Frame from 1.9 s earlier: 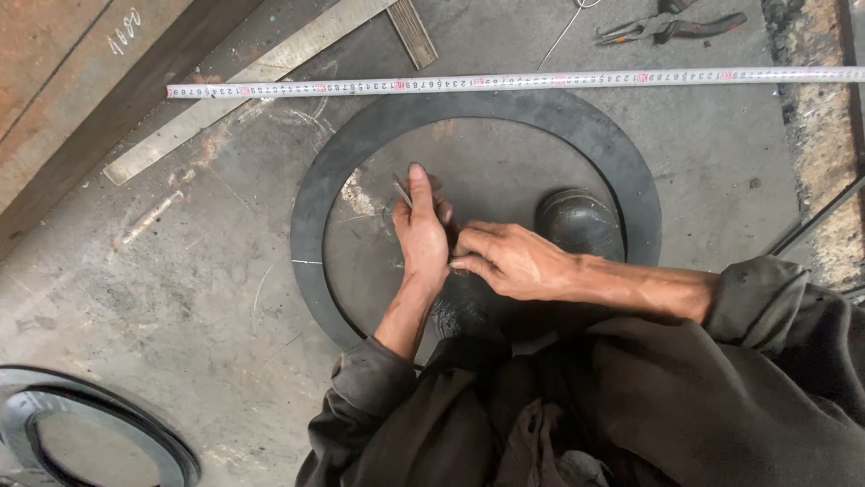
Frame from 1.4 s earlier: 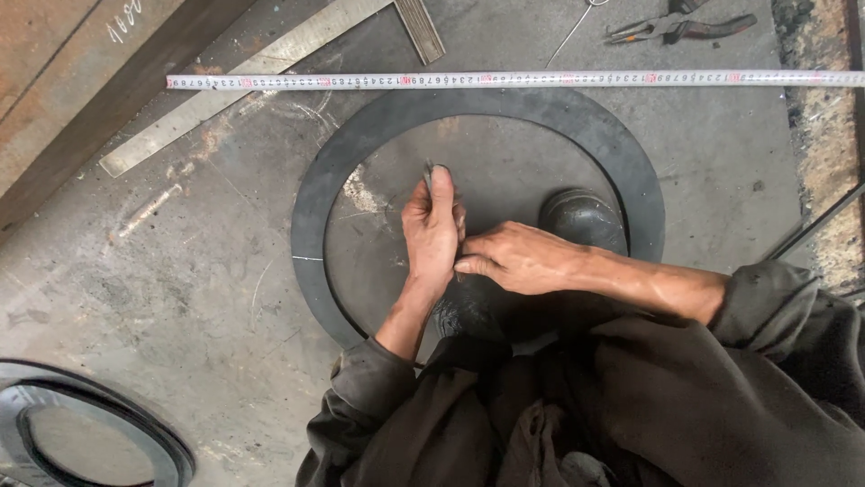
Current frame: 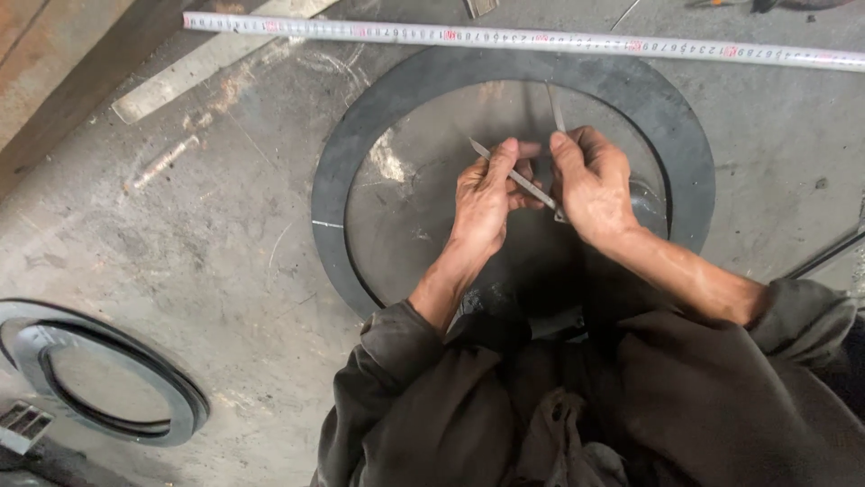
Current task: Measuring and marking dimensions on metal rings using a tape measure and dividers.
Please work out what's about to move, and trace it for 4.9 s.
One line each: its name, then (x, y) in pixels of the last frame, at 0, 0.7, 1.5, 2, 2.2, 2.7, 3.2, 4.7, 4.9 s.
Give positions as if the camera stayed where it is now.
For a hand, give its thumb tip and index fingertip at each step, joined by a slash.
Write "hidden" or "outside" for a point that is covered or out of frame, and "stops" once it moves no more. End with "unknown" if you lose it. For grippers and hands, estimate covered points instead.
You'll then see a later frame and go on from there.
metal dividers: (543, 198) (540, 171) (526, 178) (520, 176) (516, 177) (514, 175) stops
white tape measure: (524, 39) (525, 38) (529, 54) (516, 59) stops
left hand: (507, 141)/(534, 150) (443, 38)/(435, 17) (450, 66)/(434, 59) (460, 93)/(446, 96) (482, 100)/(475, 107) (476, 96)/(474, 104) stops
right hand: (555, 138)/(551, 158) (554, 87)/(547, 106) (535, 103)/(527, 117) (531, 102)/(526, 115) (530, 105)/(526, 117) (531, 99)/(531, 117) (527, 97)/(530, 113) stops

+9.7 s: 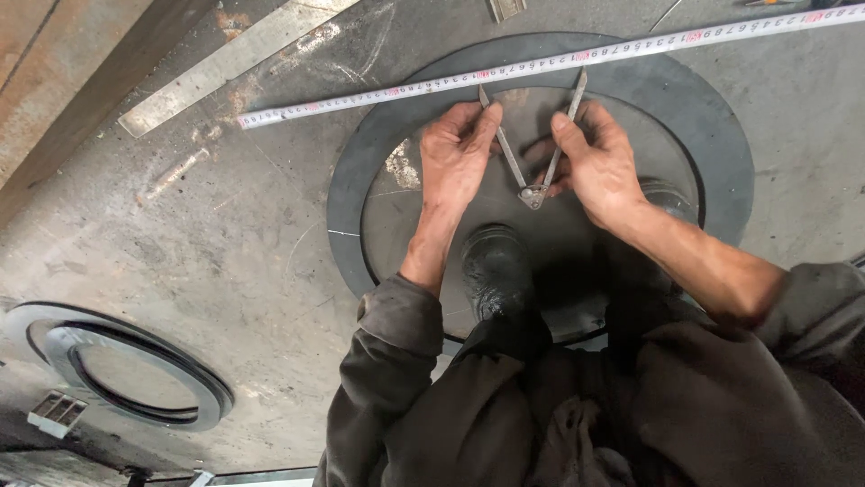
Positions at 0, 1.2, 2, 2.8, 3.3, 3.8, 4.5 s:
metal dividers: (532, 192) (677, 76) (684, 74) hidden hidden hidden hidden
left hand: (496, 110)/(496, 112) (406, 107)/(390, 97) (429, 146)/(418, 130) stops
right hand: (557, 120)/(553, 126) (696, 94)/(693, 77) (699, 88)/(697, 74) (566, 114)/(560, 84) (565, 76)/(584, 38) unknown

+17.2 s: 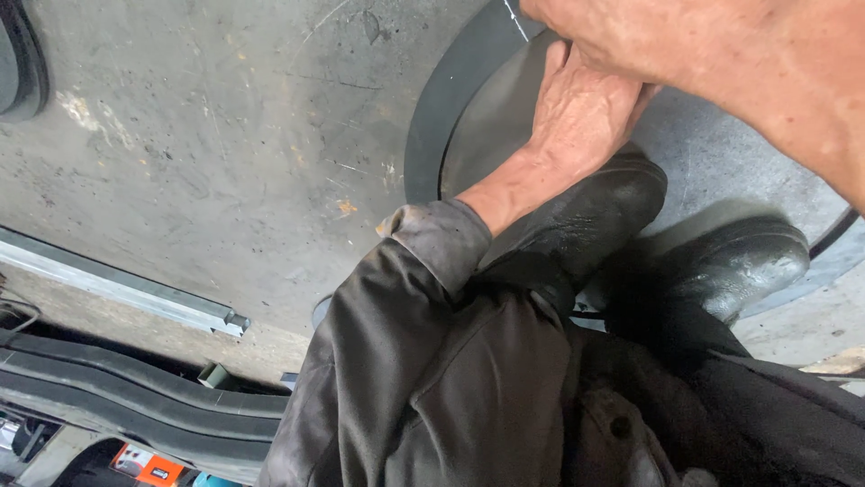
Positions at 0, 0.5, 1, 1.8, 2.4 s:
metal dividers: hidden hidden outside (801, 275) outside
left hand: (652, 87)/(651, 66) (654, 88)/(653, 66) (657, 85)/(664, 12) outside outside

